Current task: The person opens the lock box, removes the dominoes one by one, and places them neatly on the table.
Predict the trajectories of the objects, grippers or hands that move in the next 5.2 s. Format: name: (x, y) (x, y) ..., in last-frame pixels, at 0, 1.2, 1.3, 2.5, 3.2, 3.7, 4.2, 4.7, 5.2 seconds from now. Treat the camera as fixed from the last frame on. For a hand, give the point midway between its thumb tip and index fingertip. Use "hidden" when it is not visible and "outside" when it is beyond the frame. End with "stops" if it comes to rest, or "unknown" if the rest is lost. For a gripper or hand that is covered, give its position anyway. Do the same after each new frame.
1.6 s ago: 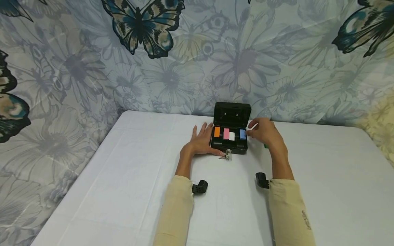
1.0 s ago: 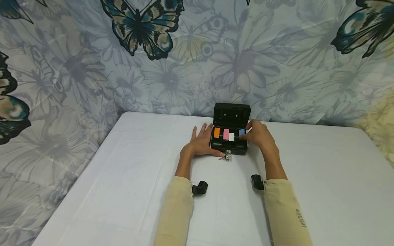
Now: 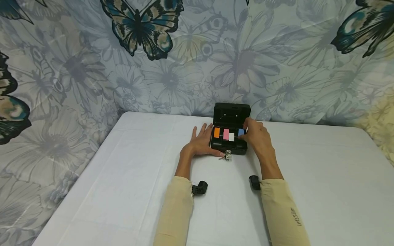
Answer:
light blue domino: (241, 133) (242, 133) (241, 132) (241, 134) (243, 132) (249, 125) (253, 126) (265, 128) (277, 141)
right hand: (248, 134) (247, 134) (247, 135) (247, 136) (248, 134) (250, 126) (259, 123) (271, 124) (284, 136)

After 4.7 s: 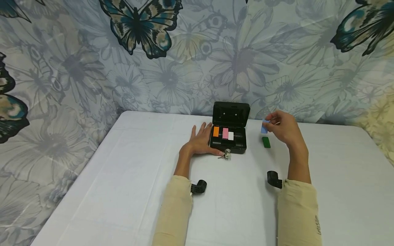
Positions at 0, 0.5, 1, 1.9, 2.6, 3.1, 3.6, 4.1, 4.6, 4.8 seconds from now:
light blue domino: (265, 127) (276, 140) (274, 142) stops
right hand: (271, 122) (283, 134) (282, 140) (276, 139) (273, 142) stops

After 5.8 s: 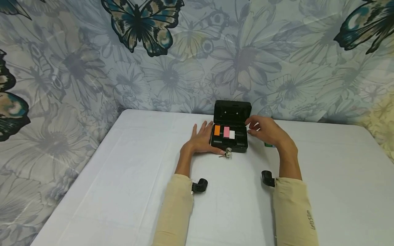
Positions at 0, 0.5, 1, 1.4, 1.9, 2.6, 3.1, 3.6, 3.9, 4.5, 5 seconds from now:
pink domino: (227, 132) (227, 132) (227, 132) (227, 132) (227, 132) (226, 132) (224, 130) (222, 130) (224, 127) (227, 126) (229, 125)
right hand: (253, 129) (246, 127) (240, 128) (236, 128) (231, 129) (229, 131) (228, 130) (226, 130) (228, 127) (231, 125) (234, 123)

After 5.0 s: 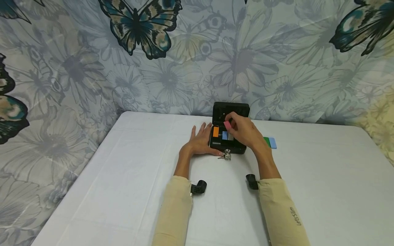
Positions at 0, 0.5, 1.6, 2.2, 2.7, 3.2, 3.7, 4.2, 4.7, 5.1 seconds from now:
pink domino: (228, 126) (231, 125) (239, 124) (245, 122) (251, 122) (260, 124) (270, 128) (279, 135) (280, 143) (279, 143)
right hand: (232, 125) (236, 123) (244, 122) (250, 121) (257, 120) (265, 121) (277, 125) (286, 133) (289, 142) (287, 142)

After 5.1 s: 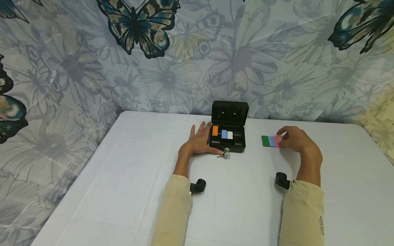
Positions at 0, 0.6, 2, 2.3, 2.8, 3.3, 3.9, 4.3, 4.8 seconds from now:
right hand: (287, 140) (290, 137) (261, 128) (258, 127) (254, 126) (239, 126) (227, 126) (223, 128) (220, 129)

